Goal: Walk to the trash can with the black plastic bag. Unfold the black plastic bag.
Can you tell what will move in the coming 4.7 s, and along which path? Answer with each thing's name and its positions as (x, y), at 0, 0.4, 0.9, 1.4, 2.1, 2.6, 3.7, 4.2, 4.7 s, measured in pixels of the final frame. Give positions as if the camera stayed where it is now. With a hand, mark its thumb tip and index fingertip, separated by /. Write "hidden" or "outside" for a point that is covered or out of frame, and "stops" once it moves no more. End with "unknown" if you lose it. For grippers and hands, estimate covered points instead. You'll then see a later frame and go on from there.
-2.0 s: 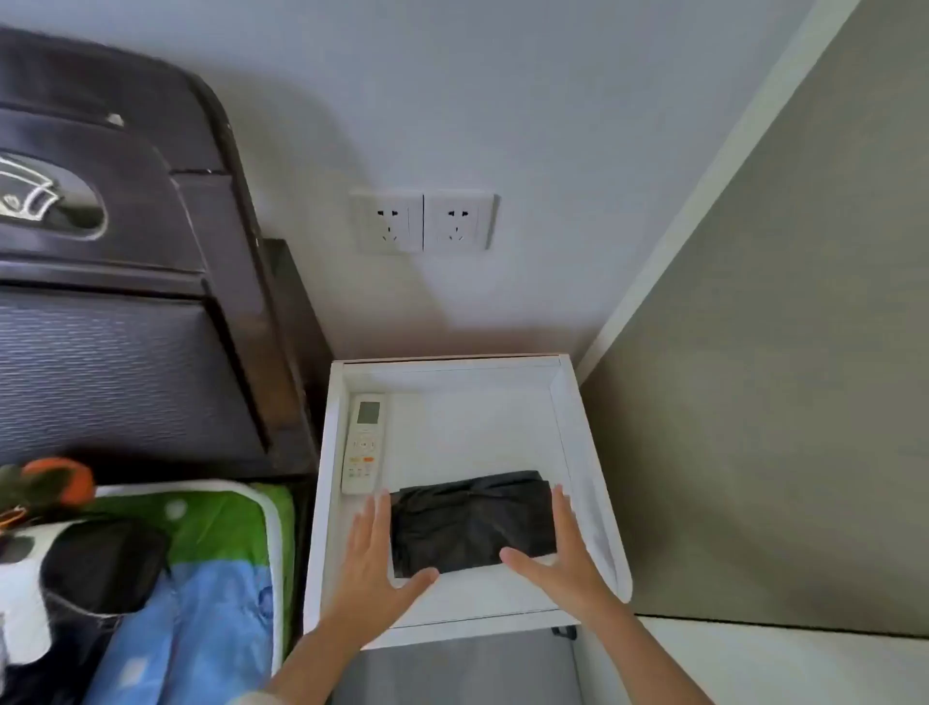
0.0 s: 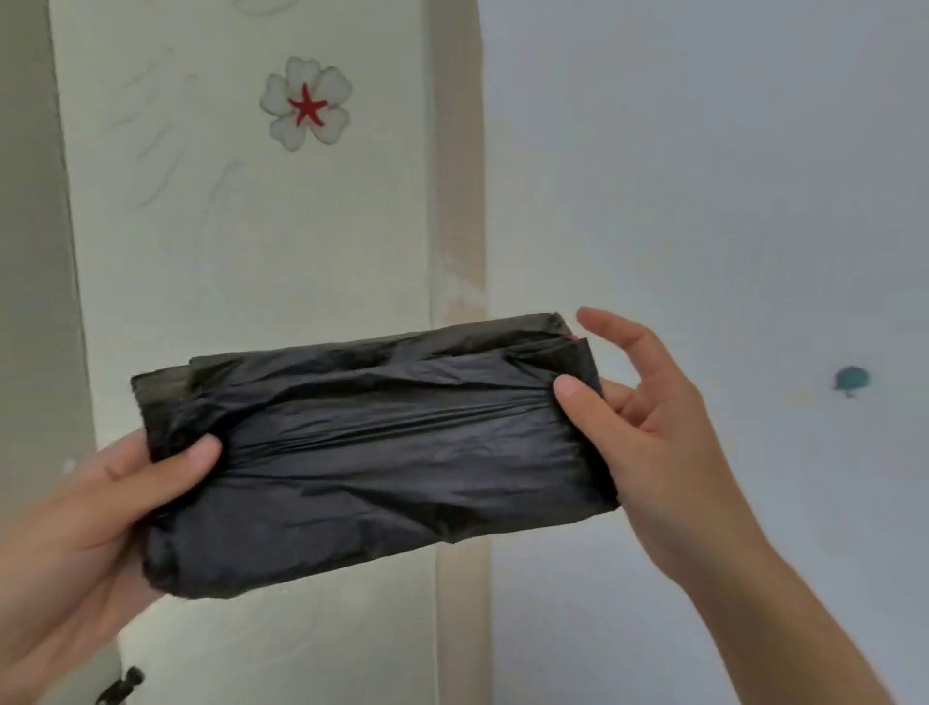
black plastic bag: (377, 454) outside outside outside outside outside outside outside outside
left hand: (216, 454)/(243, 411) outside outside outside outside outside outside outside outside
right hand: (561, 380)/(571, 310) outside outside outside outside outside outside outside outside

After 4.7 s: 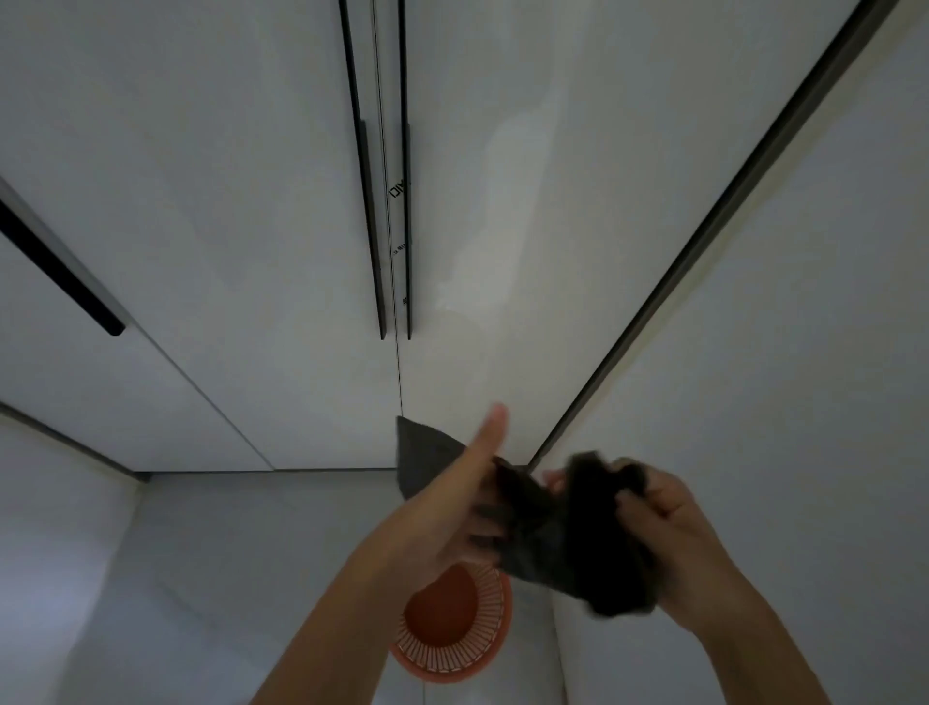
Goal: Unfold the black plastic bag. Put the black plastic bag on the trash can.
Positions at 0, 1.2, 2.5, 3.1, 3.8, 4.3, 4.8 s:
black plastic bag: (544, 526) (489, 499) (514, 604) (603, 204) (486, 609) (438, 617) (446, 604)
left hand: (523, 423)/(542, 489) (541, 460)/(531, 481) (552, 552)/(510, 435) (275, 312)/(310, 259) unknown
right hand: (593, 511)/(576, 486) (547, 491)/(536, 465) (561, 503)/(541, 499) (721, 574)/(775, 587) (587, 622)/(566, 605) (469, 578)/(464, 583) (512, 562)/(509, 564)

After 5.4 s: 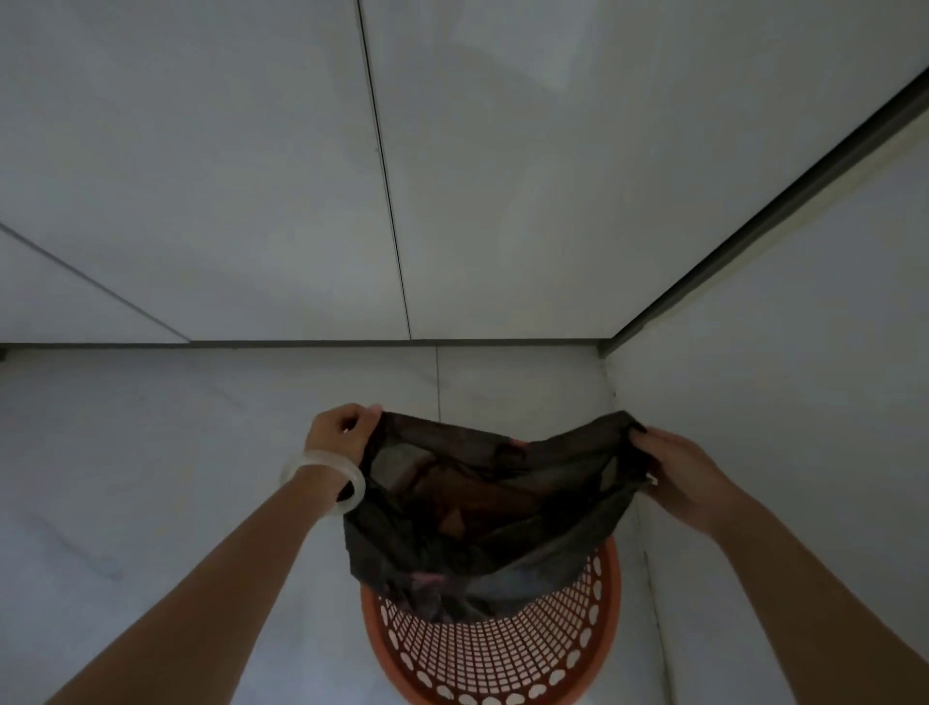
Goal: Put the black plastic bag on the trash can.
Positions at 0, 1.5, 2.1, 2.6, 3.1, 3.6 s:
black plastic bag: (486, 512) (479, 550) (474, 559) (479, 529) (479, 527) (481, 557)
left hand: (380, 405)/(380, 430) (362, 638)/(367, 643) (381, 678)/(390, 699) (386, 622)/(394, 610) (387, 613)/(390, 611) (366, 583)/(285, 509)
right hand: (620, 433)/(609, 433) (592, 677)/(585, 668) (585, 653)/(594, 635) (558, 662)/(565, 649) (541, 633)/(535, 623) (603, 604)/(618, 563)

